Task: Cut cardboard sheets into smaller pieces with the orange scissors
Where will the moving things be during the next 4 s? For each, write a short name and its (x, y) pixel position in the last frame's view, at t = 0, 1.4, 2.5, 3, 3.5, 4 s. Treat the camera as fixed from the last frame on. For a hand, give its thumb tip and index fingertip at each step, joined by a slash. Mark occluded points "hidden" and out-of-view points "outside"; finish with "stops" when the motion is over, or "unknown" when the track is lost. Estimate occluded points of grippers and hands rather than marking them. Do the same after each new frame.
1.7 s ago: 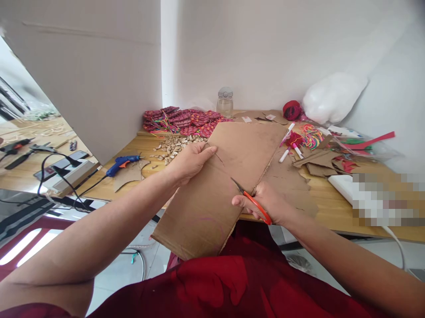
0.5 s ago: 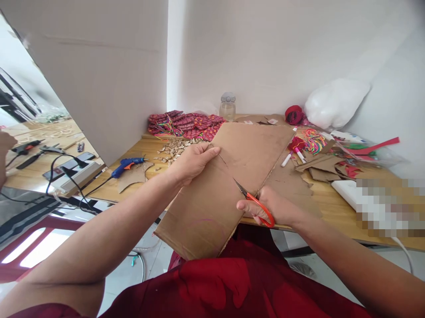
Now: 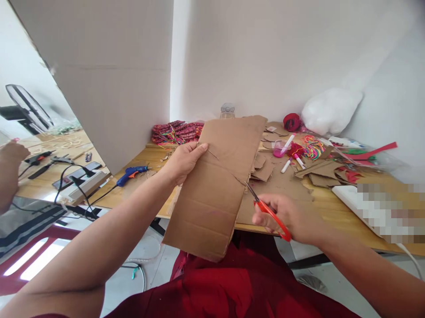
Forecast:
orange scissors: (267, 210) (255, 189) (253, 189) (253, 191) stops
cardboard sheet with pink outline: (224, 166) (229, 168) (232, 168) stops
left hand: (213, 144)/(211, 152) (219, 155)/(224, 163) (223, 155)/(228, 162) stops
right hand: (247, 224)/(265, 222) (236, 190)/(257, 196) (239, 186)/(247, 197) (240, 189)/(247, 200) (239, 192)/(257, 201) (240, 190)/(253, 201)

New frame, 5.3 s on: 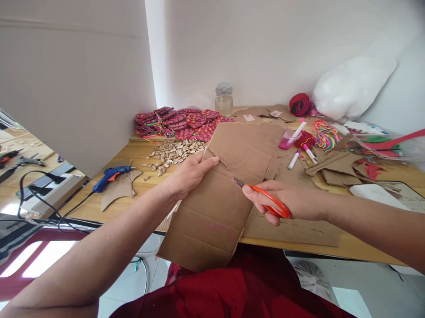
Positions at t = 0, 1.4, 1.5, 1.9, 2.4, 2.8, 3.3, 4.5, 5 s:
orange scissors: (264, 198) (248, 203) (245, 203) (246, 204) (249, 203) (246, 198) (247, 199) (272, 173) (287, 166)
cardboard sheet with pink outline: (234, 168) (236, 164) (237, 164) (236, 164) (238, 161) (240, 157) (241, 156) (244, 154) (266, 143)
brown cardboard piece: hidden hidden hidden hidden hidden hidden hidden (205, 216) (210, 203)
left hand: (223, 157)/(226, 158) (221, 157)/(225, 157) (221, 158)/(224, 157) (221, 158)/(225, 155) (220, 158)/(224, 156) (223, 157)/(225, 154) (224, 158)/(226, 155) (220, 154)/(218, 159) (203, 189)/(209, 186)
right hand: (239, 191)/(262, 212) (233, 200)/(258, 212) (232, 200)/(256, 213) (233, 202)/(255, 215) (235, 195)/(256, 215) (234, 195)/(251, 209) (231, 197)/(255, 210) (257, 167)/(263, 175) (269, 163)/(275, 168)

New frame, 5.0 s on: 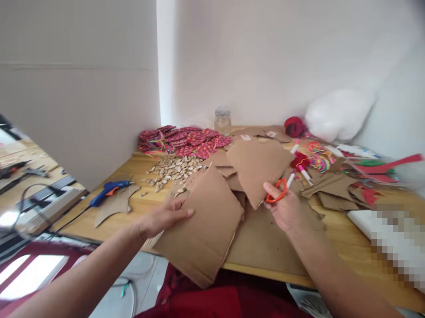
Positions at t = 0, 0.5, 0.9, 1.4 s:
orange scissors: (279, 189) (265, 174) (263, 183) (265, 177)
cardboard sheet with pink outline: (259, 166) (247, 166) (242, 168) (240, 165)
brown cardboard piece: (203, 225) (193, 185) (188, 186) (192, 169)
left hand: (196, 210)/(203, 206) (181, 179)/(181, 181) (176, 182)/(176, 179) (179, 174)/(175, 173)
right hand: (261, 186)/(268, 190) (258, 170)/(263, 179) (254, 177)/(255, 181) (257, 172)/(257, 175)

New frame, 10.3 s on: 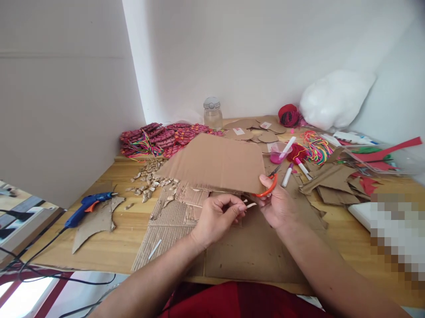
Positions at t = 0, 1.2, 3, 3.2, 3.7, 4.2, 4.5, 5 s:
orange scissors: (270, 186) hidden hidden (287, 178) (290, 178) (288, 178) (289, 179) (285, 181)
cardboard sheet with pink outline: (218, 164) hidden hidden (235, 153) (243, 152) (241, 154) (242, 155) (230, 168)
small cardboard scrap: (250, 205) (330, 180) hidden hidden hidden hidden hidden hidden
left hand: (246, 205)/(245, 212) (329, 185)/(330, 186) (246, 205)/(253, 219) (217, 191)/(219, 194) (222, 172)/(230, 184) (216, 177)/(225, 192) (211, 176)/(218, 182) (181, 162)/(184, 167)

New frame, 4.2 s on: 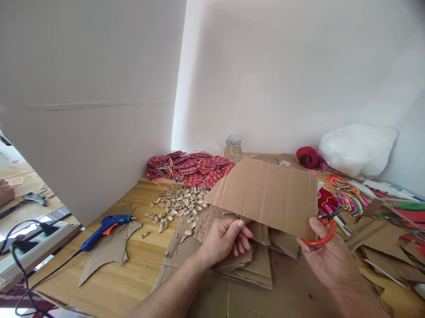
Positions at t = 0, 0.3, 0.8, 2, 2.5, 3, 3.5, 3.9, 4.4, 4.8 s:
orange scissors: (325, 232) (327, 234) (322, 235) (323, 229) (322, 232) (323, 232) (303, 246) (286, 258) (287, 267) (280, 265)
cardboard sheet with pink outline: (267, 195) (268, 196) (258, 210) (257, 201) (255, 198) (256, 198) (245, 200) (240, 187) (235, 193) (236, 194)
left hand: (244, 219)/(251, 237) (241, 218)/(245, 225) (212, 198)/(211, 202) (217, 202)/(217, 209) (228, 215)/(225, 232) (242, 227)/(241, 236) (245, 214)/(241, 207) (244, 202)/(231, 192) (239, 206)/(226, 194) (244, 210)/(231, 199)
right hand: (308, 218)/(310, 214) (309, 218)/(310, 215) (299, 221)/(303, 218) (306, 220)/(305, 216) stops

